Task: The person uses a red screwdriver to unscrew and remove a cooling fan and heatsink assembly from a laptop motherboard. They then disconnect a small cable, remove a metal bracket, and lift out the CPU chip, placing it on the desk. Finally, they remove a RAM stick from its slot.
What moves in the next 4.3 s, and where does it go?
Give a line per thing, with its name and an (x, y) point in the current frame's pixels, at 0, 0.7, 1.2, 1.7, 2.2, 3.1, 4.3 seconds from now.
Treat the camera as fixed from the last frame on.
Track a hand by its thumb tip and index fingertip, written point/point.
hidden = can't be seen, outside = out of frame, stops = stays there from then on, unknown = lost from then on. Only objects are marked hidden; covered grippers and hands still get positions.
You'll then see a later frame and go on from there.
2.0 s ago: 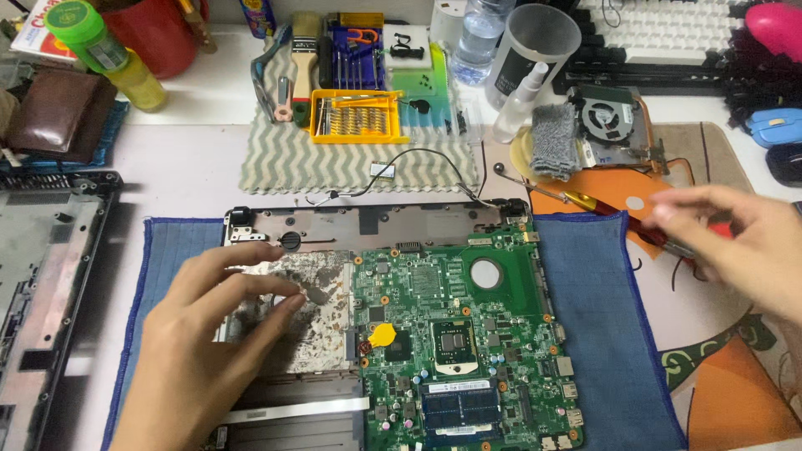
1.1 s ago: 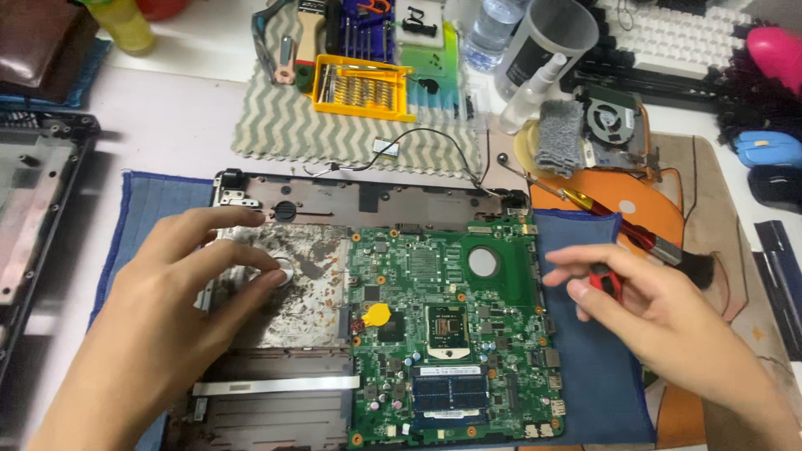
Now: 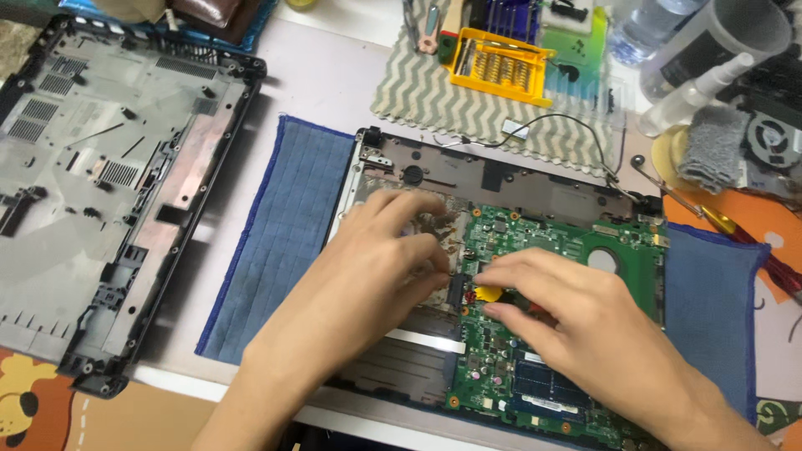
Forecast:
red-handled screwdriver: (539, 308) (508, 307) (513, 310) (612, 235) (623, 286) (620, 319) (680, 348)
yellow coin battery with short cable: (489, 292) (487, 306) (512, 285) (543, 259) (546, 302) (527, 311) (573, 360)
left hand: (447, 281)/(438, 272) (440, 277)/(437, 257) (437, 296)/(456, 252) (443, 290)/(456, 251) (525, 285)/(527, 276) (530, 288)/(539, 279) (579, 330)/(574, 334)
right hand: (489, 311)/(478, 288) (471, 310)/(480, 306) (478, 303)/(480, 310) (527, 237)/(522, 241) (541, 282)/(532, 271) (541, 298)/(535, 284) (590, 328)/(598, 341)

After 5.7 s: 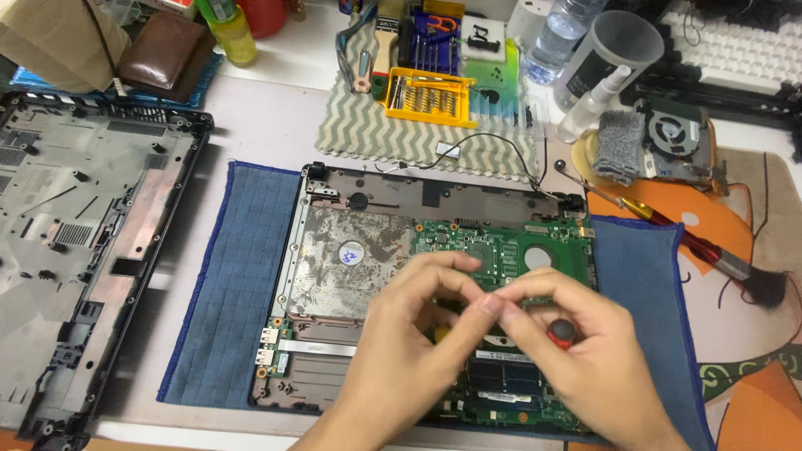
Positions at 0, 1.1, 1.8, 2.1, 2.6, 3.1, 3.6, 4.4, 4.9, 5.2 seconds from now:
red-handled screwdriver: (560, 333) (488, 370) (581, 155) (536, 84) (525, 78) (606, 222) (688, 294) (651, 307) stops
yellow coin battery with short cable: (442, 333) (437, 353) (514, 152) (493, 98) (468, 99) stops
thin silver screwdriver: (597, 192) (597, 192) (597, 192) (597, 192) (597, 192) (597, 192) (597, 192) (597, 192) (624, 190) (594, 285)
left hand: (491, 301)/(486, 308) (402, 283)/(404, 277) (386, 271)/(390, 267) (371, 260)/(374, 260) (359, 257)/(366, 252) (382, 271)/(385, 257) (430, 313)/(431, 284) (438, 313)/(439, 292) (444, 304)/(449, 285) (490, 321)/(491, 249)
right hand: (501, 310)/(496, 309) (444, 365)/(429, 346) (525, 159)/(518, 152) (499, 97)/(499, 100) (495, 86)/(489, 88) (593, 244)/(558, 191) (659, 297)/(686, 263) (629, 213)/(623, 199) (632, 205)/(642, 204) (616, 296)/(611, 302)

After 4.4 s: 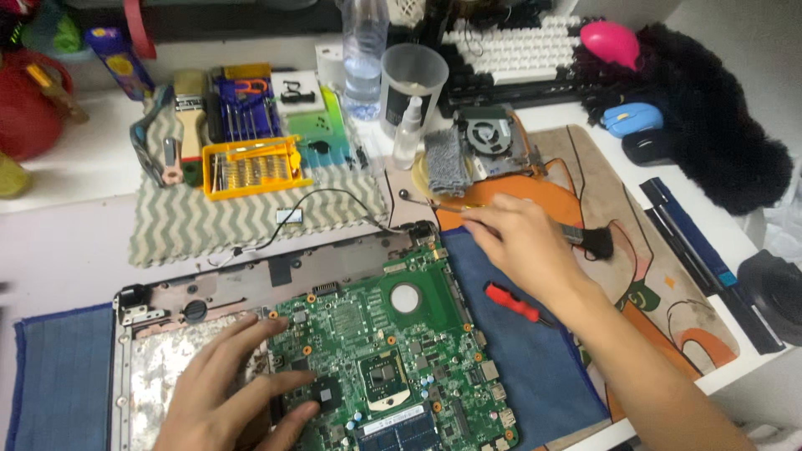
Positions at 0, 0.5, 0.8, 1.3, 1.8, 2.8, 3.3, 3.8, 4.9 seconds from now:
thin silver screwdriver: (441, 205) (455, 208) (436, 328) (409, 382) (416, 377) (409, 409) (421, 405) (412, 377) (414, 406)
left hand: (313, 406)/(309, 381) (310, 398)/(311, 375) (351, 407)/(332, 328) (371, 425)/(373, 397) (232, 384)/(248, 347) (236, 384)/(257, 359) (209, 399)/(262, 366) (210, 412)/(278, 382) (225, 398)/(260, 381)
right hand: (468, 226)/(462, 213) (466, 220)/(474, 217) (454, 334)/(455, 340) (406, 401)/(396, 386) (410, 395)/(404, 379) (391, 424)/(399, 412) (396, 404)/(420, 406) (393, 399)/(397, 385) (388, 399)/(384, 401)

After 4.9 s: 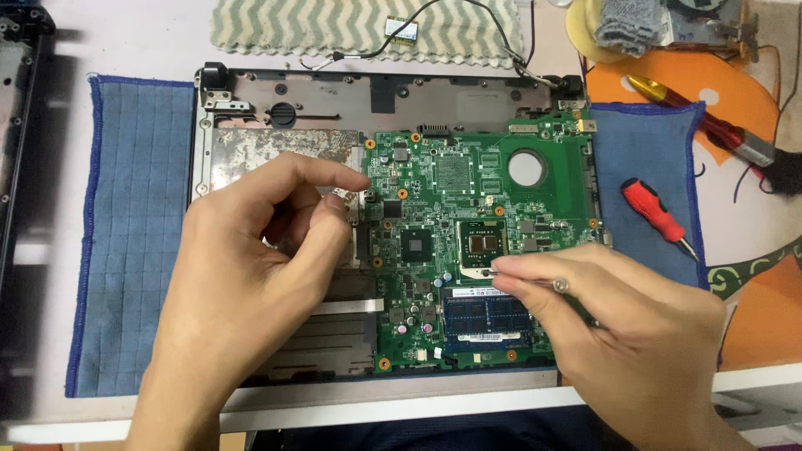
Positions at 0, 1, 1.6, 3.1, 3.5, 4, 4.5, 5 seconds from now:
thin silver screwdriver: (536, 282) (591, 365) (574, 378) (582, 375) (588, 378) (638, 369) (621, 244) (617, 223)
square CPU chip: (482, 243) (482, 243) (482, 243) (483, 242) (483, 241) (493, 230) (534, 252) (516, 235)
left hand: (326, 207)/(364, 202) (461, 271)/(453, 214) (478, 266)/(467, 207) (472, 267)/(432, 242) (474, 266)/(436, 240) (487, 261)/(466, 203) (519, 257)/(511, 254) (466, 218)/(480, 224)
right hand: (505, 267)/(502, 267) (570, 423)/(523, 309) (545, 411)/(504, 319) (566, 401)/(507, 323) (563, 406)/(518, 323) (619, 395)/(550, 309) (581, 248)/(571, 232) (555, 243)/(556, 264)

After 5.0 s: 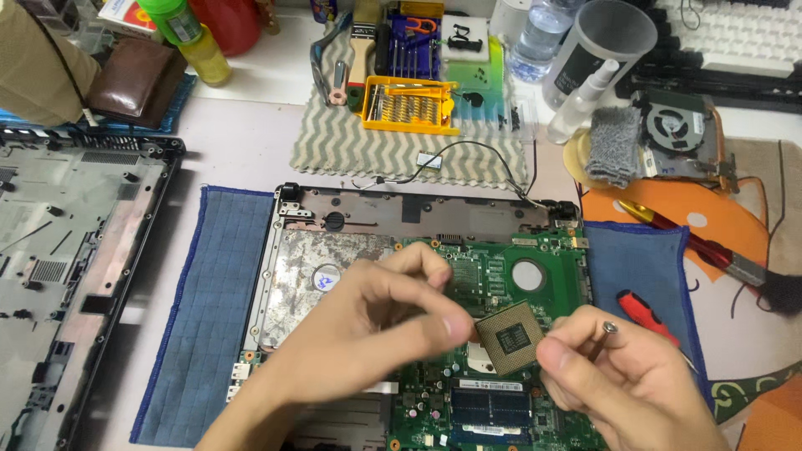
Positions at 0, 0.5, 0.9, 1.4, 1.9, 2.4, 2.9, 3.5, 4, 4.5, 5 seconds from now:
thin silver screwdriver: (605, 333) (591, 345) (587, 343) (512, 142) (435, 186) (349, 236) (433, 202) (515, 168) (640, 309) (669, 403) (549, 440)
square CPU chip: (511, 338) (494, 345) (489, 336) (445, 151) (400, 152) stops
left hand: (462, 328)/(475, 332) (460, 347)/(463, 344) (452, 331)/(452, 328) (353, 268)/(365, 256) (284, 313)/(334, 249) (311, 241)/(258, 149) (338, 263)/(306, 165) (348, 263)/(370, 223) (373, 319)/(380, 299) (436, 419)/(446, 369) (458, 405)/(470, 363)
right hand: (552, 346)/(554, 365) (543, 371)/(545, 369) (537, 367)/(537, 369) (471, 150)/(470, 166) (414, 137)/(427, 149) (343, 239)/(313, 219) (386, 241)/(362, 218) (494, 171)/(496, 155) (625, 310)/(599, 312) (633, 390)/(601, 386) (560, 441)/(523, 406)

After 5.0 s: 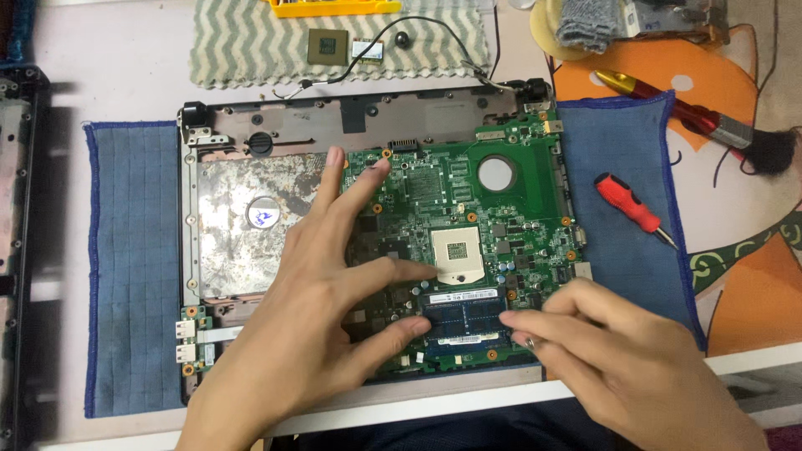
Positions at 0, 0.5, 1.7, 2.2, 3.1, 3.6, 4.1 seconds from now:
thin silver screwdriver: (530, 342) (553, 383) (566, 383) (545, 402) (558, 398) hidden hidden
blue RAM stick: (466, 314) (466, 314) (466, 314) (468, 314) (481, 312) (482, 322) (434, 234)
left hand: (429, 327)/(439, 281) (431, 330)/(438, 308) (428, 327)/(442, 305) (455, 358)/(455, 341) (452, 343)/(463, 344) (448, 350)/(472, 331) (400, 256)/(398, 251)
right hand: (542, 340)/(502, 314) (556, 364)/(507, 322) (542, 344)/(512, 318) (509, 340)/(509, 329) (514, 342)/(510, 326) (522, 353)/(516, 335) (519, 365)/(501, 319)

